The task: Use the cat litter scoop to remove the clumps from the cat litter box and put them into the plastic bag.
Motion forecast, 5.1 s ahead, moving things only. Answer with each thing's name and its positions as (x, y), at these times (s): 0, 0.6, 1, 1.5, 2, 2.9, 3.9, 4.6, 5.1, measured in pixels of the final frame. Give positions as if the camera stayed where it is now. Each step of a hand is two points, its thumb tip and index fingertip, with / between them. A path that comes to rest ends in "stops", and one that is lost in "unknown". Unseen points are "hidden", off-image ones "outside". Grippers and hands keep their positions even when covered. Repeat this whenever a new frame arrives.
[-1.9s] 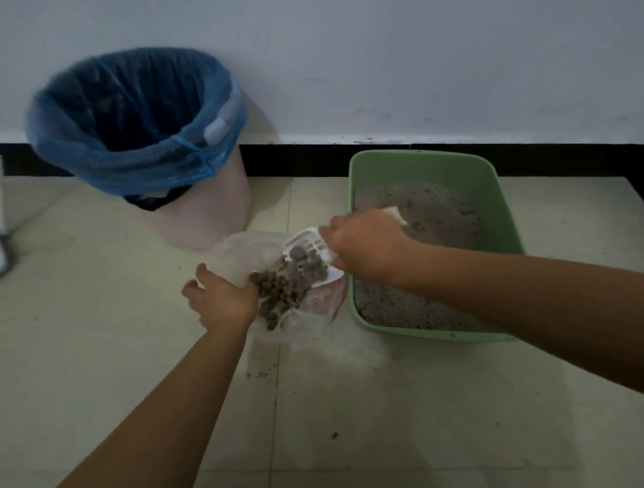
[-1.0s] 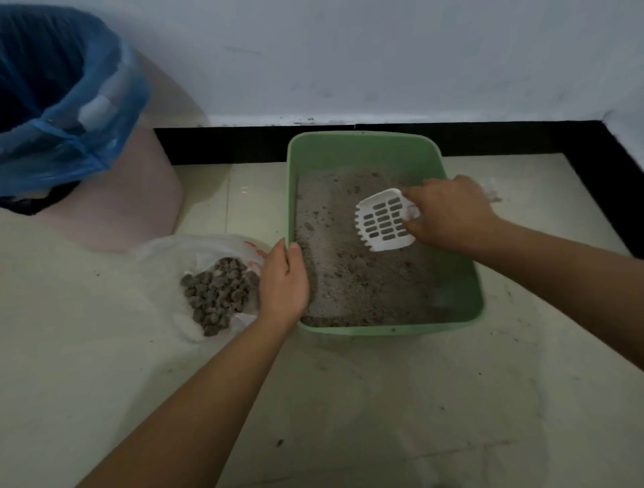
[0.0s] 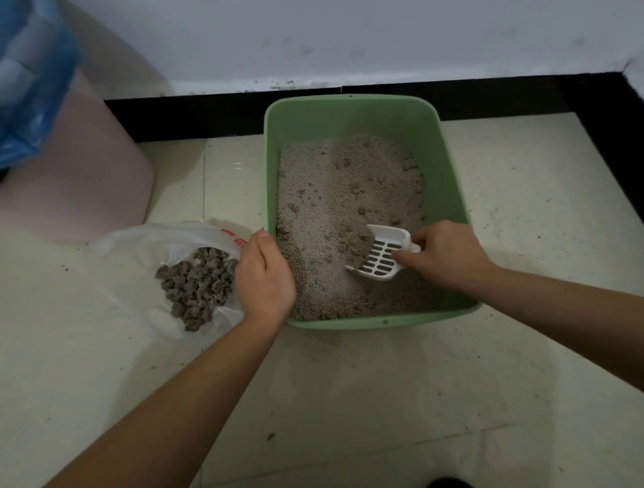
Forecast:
white slotted litter scoop: (394, 252) (330, 203) (335, 225) (331, 232) (330, 234) (320, 197) (310, 149) (357, 130) (402, 161)
left hand: (259, 236)/(277, 249) (256, 238)/(272, 228) (256, 238)/(269, 236) (256, 243)/(273, 228) (253, 239)/(274, 226) (207, 229)/(211, 214) (186, 254)/(154, 221) (271, 208)/(256, 195) (270, 209)/(256, 196)
right hand: (395, 247)/(410, 250) (333, 196)/(338, 193) (340, 222)/(341, 219) (344, 228)/(337, 210) (344, 228)/(334, 210) (339, 197)/(338, 182) (314, 145)/(333, 167) (395, 145)/(363, 115) (430, 171)/(404, 147)

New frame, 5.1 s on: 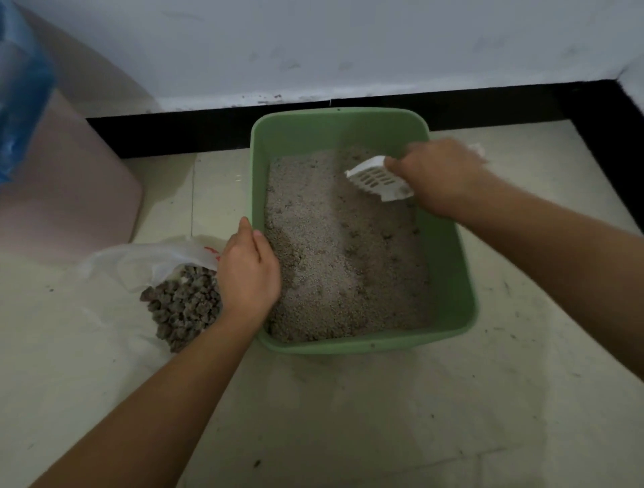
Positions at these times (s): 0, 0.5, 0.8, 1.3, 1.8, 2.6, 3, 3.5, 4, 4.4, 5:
white slotted litter scoop: (390, 176) (407, 236) (387, 246) (318, 242) (314, 283) (420, 249) (425, 281) (420, 283) (373, 303) (334, 306) (342, 290)
left hand: (255, 228)/(241, 214) (254, 229)/(241, 216) (248, 224)/(253, 225) (235, 222)/(256, 235) (232, 226)/(255, 232) (244, 224)/(263, 257) (248, 228)/(260, 258) (257, 246)/(258, 241) (251, 252)/(262, 260) (242, 247)/(261, 270) (238, 245)/(254, 251)
right hand: (418, 187)/(392, 162) (427, 237)/(401, 216) (404, 242)/(368, 226) (351, 243)/(328, 234) (360, 281)/(336, 279) (431, 271)/(443, 231) (420, 281)/(428, 257) (412, 283)/(435, 271) (366, 295)/(394, 307) (343, 302)/(365, 311) (362, 293)/(379, 304)

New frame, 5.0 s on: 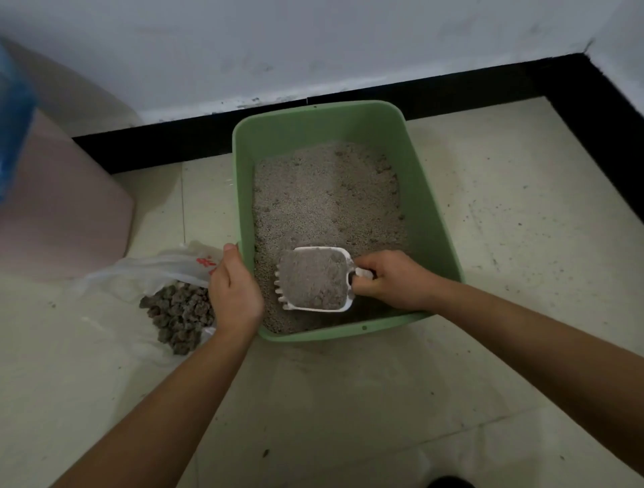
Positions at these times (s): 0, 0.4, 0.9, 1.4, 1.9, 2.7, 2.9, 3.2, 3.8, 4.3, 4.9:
white slotted litter scoop: (332, 279) (330, 270) (333, 267) (328, 264) (316, 291) (312, 293) (313, 280) (259, 251) (171, 290) (384, 235) (353, 289)
left hand: (225, 243)/(245, 250) (226, 242)/(245, 253) (227, 241)/(245, 252) (229, 244)/(250, 260) (229, 243)/(256, 261) (227, 253)/(257, 266) (218, 243)/(261, 257) (127, 292)/(89, 274) (120, 328)/(82, 314) (232, 257)/(219, 245) (237, 251)/(246, 256)
right hand: (352, 281)/(368, 289) (354, 273)/(369, 284) (353, 268)/(375, 278) (349, 268)/(370, 276) (337, 290)/(362, 293) (332, 291)/(361, 296) (333, 277)/(358, 292) (270, 266)/(284, 263) (204, 294)/(165, 246) (392, 234)/(397, 220) (353, 288)/(386, 290)

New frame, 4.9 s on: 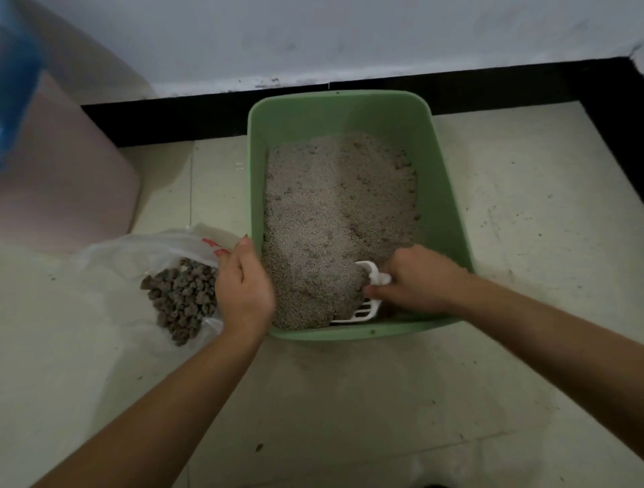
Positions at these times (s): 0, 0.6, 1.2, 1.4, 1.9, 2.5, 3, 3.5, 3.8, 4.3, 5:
white slotted litter scoop: (362, 290) (327, 242) (330, 246) (321, 269) (328, 257) (329, 251) (320, 275) (313, 251) (202, 230) (210, 229) (402, 296)
left hand: (245, 240)/(253, 245) (238, 244)/(254, 244) (235, 244)/(253, 233) (234, 243)/(253, 236) (232, 244)/(261, 241) (231, 245)/(268, 244) (233, 244)/(269, 259) (194, 237)/(207, 225) (125, 282)/(56, 267) (119, 303)/(71, 278) (245, 237)/(258, 248)
right hand: (363, 288)/(397, 293) (323, 247)/(338, 261) (348, 262)/(364, 270) (342, 279)/(348, 280) (350, 275)/(348, 273) (351, 269)/(347, 261) (342, 283)/(346, 283) (338, 268)/(330, 264) (247, 260)/(230, 212) (252, 253)/(231, 222) (417, 288)/(457, 281)

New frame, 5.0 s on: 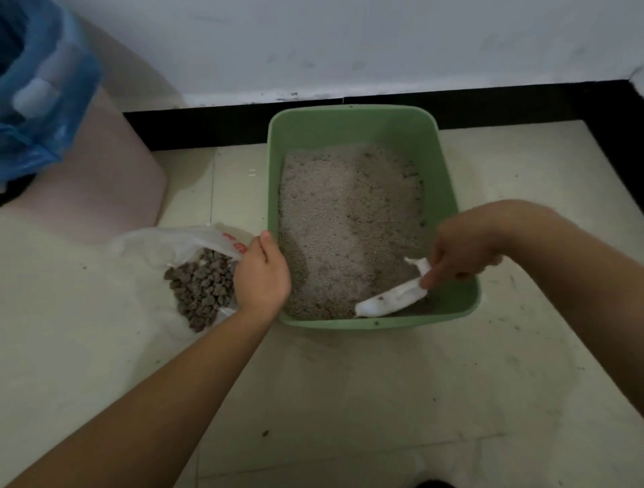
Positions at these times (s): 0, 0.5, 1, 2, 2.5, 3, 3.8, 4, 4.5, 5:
white slotted litter scoop: (404, 292) (330, 272) (331, 224) (344, 139) (326, 245) (317, 211) (333, 206) (338, 204) (328, 222) (325, 233)
left hand: (262, 232)/(273, 244) (253, 234)/(260, 234) (251, 235)/(268, 246) (254, 233)/(267, 248) (255, 234)/(267, 249) (255, 237)/(267, 250) (250, 234)/(263, 240) (249, 234)/(259, 235) (249, 233)/(260, 237) (249, 233)/(267, 243)
right hand: (419, 284)/(457, 279) (347, 269)/(383, 292) (344, 226)/(357, 241) (380, 148)/(382, 147) (339, 260)/(346, 268) (322, 220)/(325, 237) (350, 236)/(347, 231) (354, 238)/(348, 223) (347, 251)/(342, 232) (345, 257)/(337, 240)

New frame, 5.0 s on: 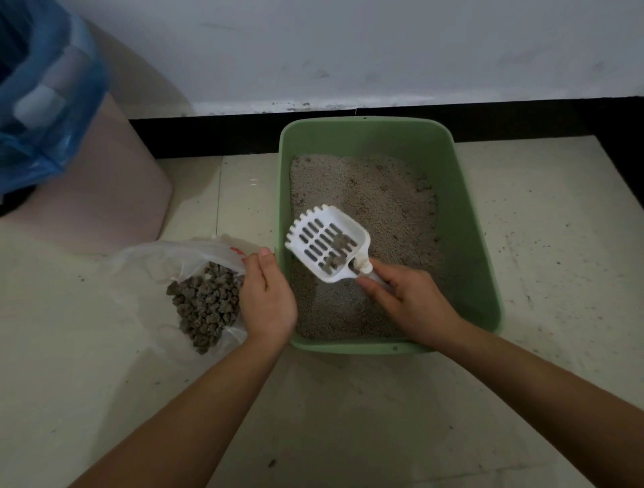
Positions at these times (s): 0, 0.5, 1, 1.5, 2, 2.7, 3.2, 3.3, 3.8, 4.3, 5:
white slotted litter scoop: (340, 251) (251, 224) (244, 239) (420, 186) (332, 171) (424, 246) (425, 282) (419, 283) (365, 278) (352, 227) (348, 231)
left hand: (260, 250)/(278, 259) (157, 290)/(114, 267) (151, 304)/(120, 269) (287, 235)/(274, 221) (272, 238)/(269, 219) (272, 237)/(269, 218) (273, 239)/(271, 223) (273, 239)/(270, 223) (276, 237)/(273, 218) stops
right hand: (362, 277)/(352, 257) (279, 265)/(272, 222) (283, 271)/(277, 228) (444, 213)/(436, 191) (351, 189)/(349, 171) (440, 234)/(449, 238) (450, 276)/(482, 302) (445, 276)/(466, 301) (395, 286)/(398, 299) (384, 242)/(387, 263) (385, 250)/(388, 272)

